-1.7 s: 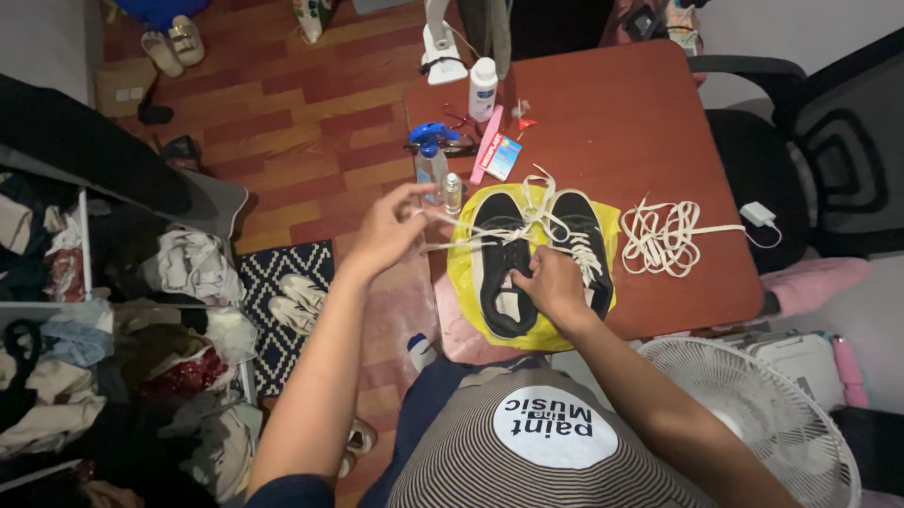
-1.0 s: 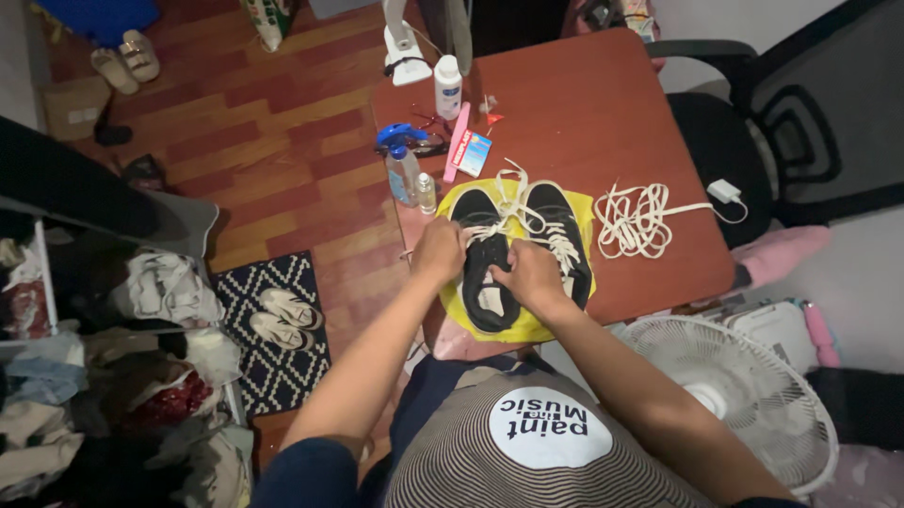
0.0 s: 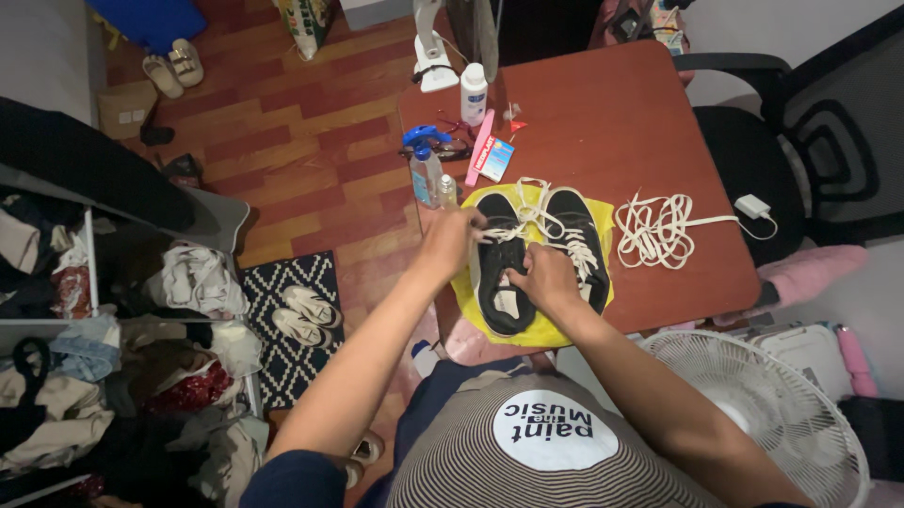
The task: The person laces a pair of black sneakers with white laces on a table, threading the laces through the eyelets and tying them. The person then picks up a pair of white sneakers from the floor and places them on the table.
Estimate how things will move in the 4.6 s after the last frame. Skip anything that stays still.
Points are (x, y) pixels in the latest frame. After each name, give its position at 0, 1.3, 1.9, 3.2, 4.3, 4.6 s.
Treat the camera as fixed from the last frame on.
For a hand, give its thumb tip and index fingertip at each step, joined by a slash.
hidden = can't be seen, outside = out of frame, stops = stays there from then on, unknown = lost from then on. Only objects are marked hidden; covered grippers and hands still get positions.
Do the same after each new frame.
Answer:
white shoelace: (506, 230) (511, 230) (486, 238) (487, 245) (492, 234) (495, 216)
left hand: (472, 231)/(480, 222) (484, 236)/(487, 232) (465, 264)/(469, 262) (497, 294)/(485, 270) (499, 295)/(497, 264) (499, 294)/(496, 264)
right hand: (509, 274)/(531, 266) (509, 274)/(533, 267) (509, 274)/(529, 260) (504, 244)/(502, 234) (509, 219)/(517, 217) (530, 152)/(530, 162)

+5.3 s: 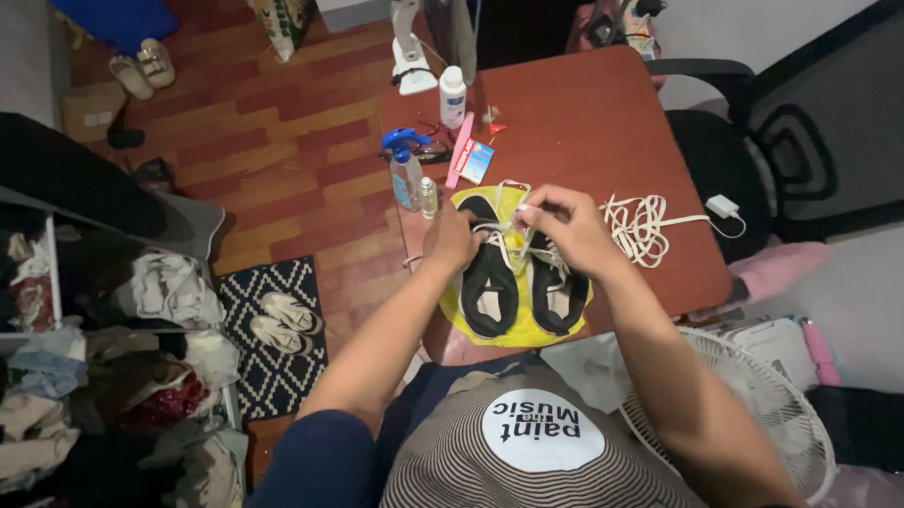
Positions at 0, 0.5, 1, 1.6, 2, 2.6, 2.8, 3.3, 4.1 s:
white shoelace: (500, 229) (492, 232) (481, 233) (469, 243) (470, 243) (443, 203) (426, 230) (460, 241) (481, 233)
left hand: (485, 236)/(472, 222) (471, 222)/(469, 222) (462, 159)/(460, 163) (453, 247)/(459, 234) (452, 231)/(446, 228) (418, 159)/(418, 171) (388, 188)/(391, 206) (480, 285)/(465, 259) (484, 296)/(472, 269)
right hand: (526, 214)/(524, 218) (503, 277)/(510, 244) (494, 280)/(501, 243) (492, 285)/(501, 236) (493, 285)/(501, 237) (491, 285)/(503, 231) (496, 275)/(504, 235) (488, 237)/(504, 237) (526, 195)/(522, 202)

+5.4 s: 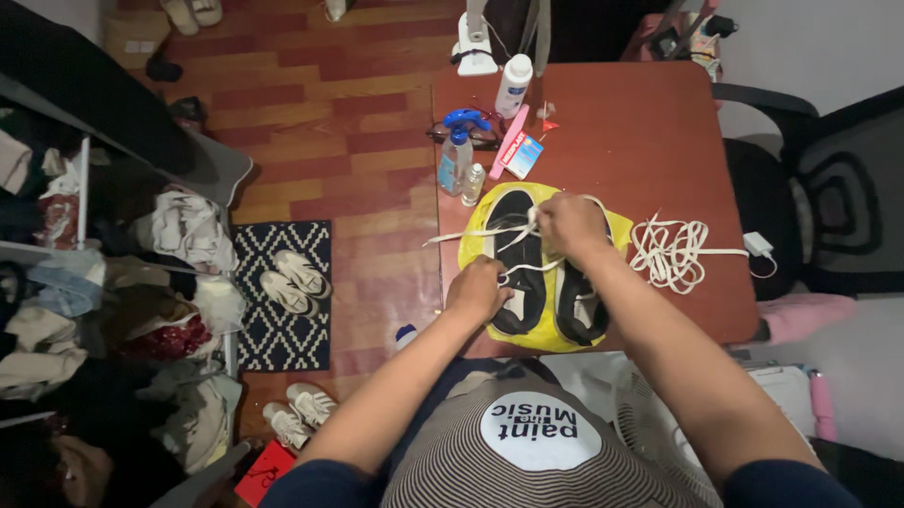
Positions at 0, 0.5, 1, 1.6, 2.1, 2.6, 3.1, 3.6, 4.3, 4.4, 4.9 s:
white shoelace: (520, 234) (624, 187) (575, 229) (616, 202) (727, 158) (714, 139) (834, 208) (786, 282) (649, 236) (650, 225) (760, 247)
white shoelace: (599, 265) (599, 265) (599, 265) (599, 265) (599, 265) (599, 265) (606, 254) (622, 233) (611, 243) stops
loose bunch of white shoelaces: (668, 254) (668, 254) (668, 254) (668, 254) (668, 254) (668, 254) (668, 254) (668, 254) (677, 200) (681, 191) (665, 196)
left hand: (511, 296)/(505, 275) (516, 296)/(507, 275) (521, 259)/(503, 261) (595, 207)/(595, 196) (548, 243)/(555, 207) (542, 228)/(544, 209) (573, 220)/(568, 216) (636, 271)/(641, 264) (607, 281)/(614, 271) (605, 281)/(610, 272) (604, 263)/(614, 256)
right hand: (538, 215)/(539, 214) (658, 153)/(647, 168) (586, 233)/(578, 224) (609, 213)/(610, 204) (743, 154)/(743, 148) (726, 140)/(730, 130) (845, 204)/(845, 201) (796, 296)/(792, 287) (654, 228)/(656, 215) (658, 211)/(661, 205) (768, 241)/(759, 231)

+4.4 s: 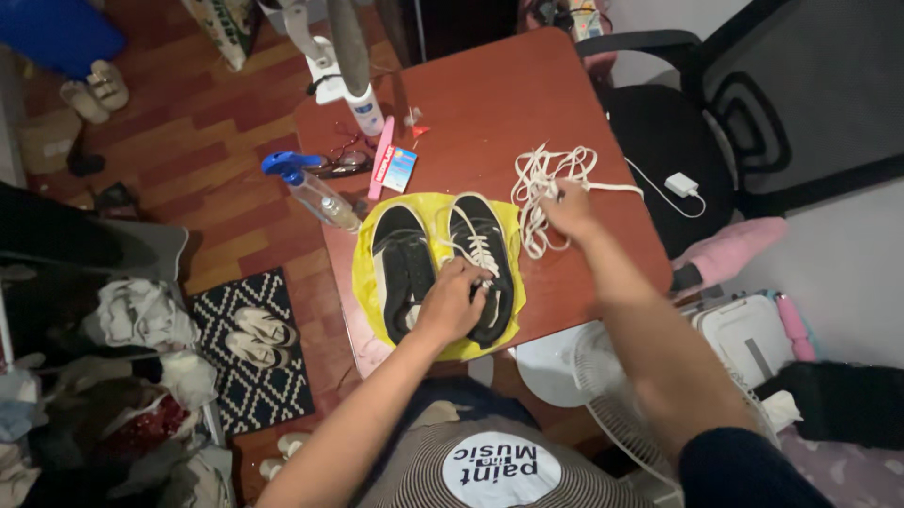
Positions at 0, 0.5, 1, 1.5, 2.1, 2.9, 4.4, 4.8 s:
white shoelace: (537, 212) (610, 223) (543, 274) (539, 286) stops
white shoelace: (479, 251) (473, 247) (469, 263) (456, 260) (463, 256) (469, 259) (465, 268) (461, 266)
left hand: (483, 290)/(487, 279) (474, 274)/(481, 265) (441, 272)/(443, 259) (379, 280)/(383, 268) (468, 300)/(461, 273) (461, 278)/(459, 271) (424, 292)/(424, 294) (427, 260)/(429, 273)
right hand: (540, 197)/(543, 190) (613, 214)/(607, 205) (547, 288)/(549, 257) (478, 283)/(476, 257) (474, 276)/(474, 269) (478, 288)/(483, 274) stops

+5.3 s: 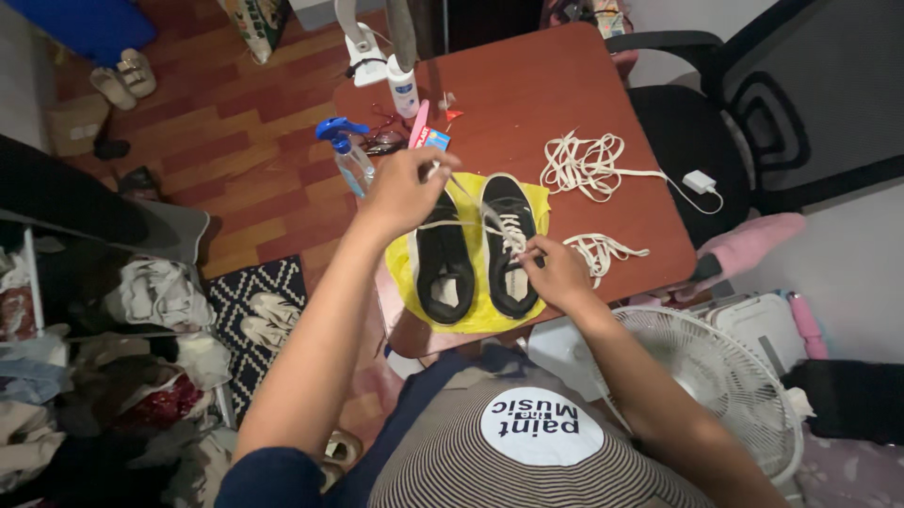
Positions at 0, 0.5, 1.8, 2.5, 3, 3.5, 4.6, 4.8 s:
white shoelace: (506, 230) (508, 233) (488, 244) (512, 241) (513, 236) stops
left hand: (449, 172)/(456, 166) (514, 254)/(509, 252) (363, 218)/(371, 220) (421, 247)/(409, 228) (506, 256)/(497, 246) (508, 257)/(497, 252) (524, 246)/(522, 256) (502, 234)/(504, 247)
right hand: (522, 257)/(527, 253) (523, 254)/(527, 246) (536, 249)/(536, 255) (612, 179)/(607, 189) (596, 177)/(600, 178) (525, 275)/(543, 258) stops

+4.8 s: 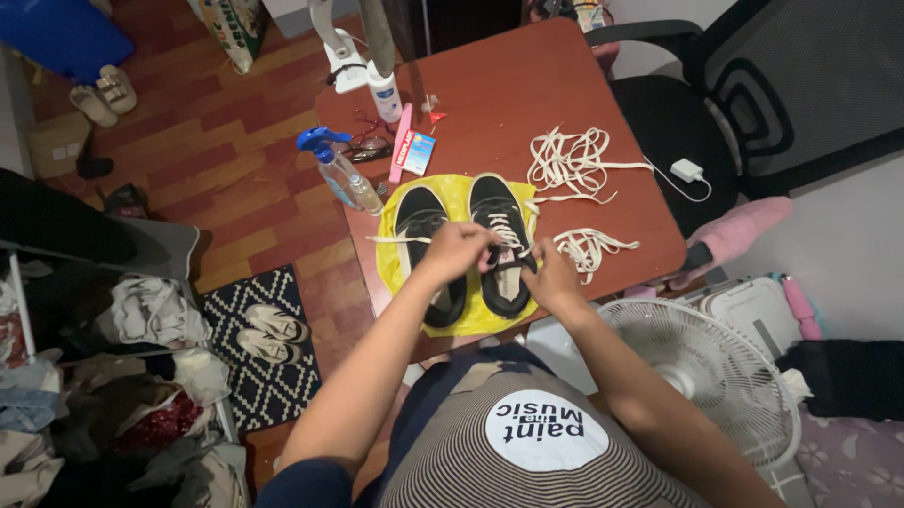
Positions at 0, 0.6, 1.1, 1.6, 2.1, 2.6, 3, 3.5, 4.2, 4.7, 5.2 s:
left hand: (494, 234)/(497, 247) (498, 229)/(509, 204) (453, 211)/(459, 190) (490, 257)/(487, 250) (471, 228)/(469, 229) (435, 228)/(437, 227) (514, 256)/(516, 244) (510, 229)/(506, 230) (508, 248)/(497, 246) (511, 236)/(512, 239) (513, 213)/(510, 226)

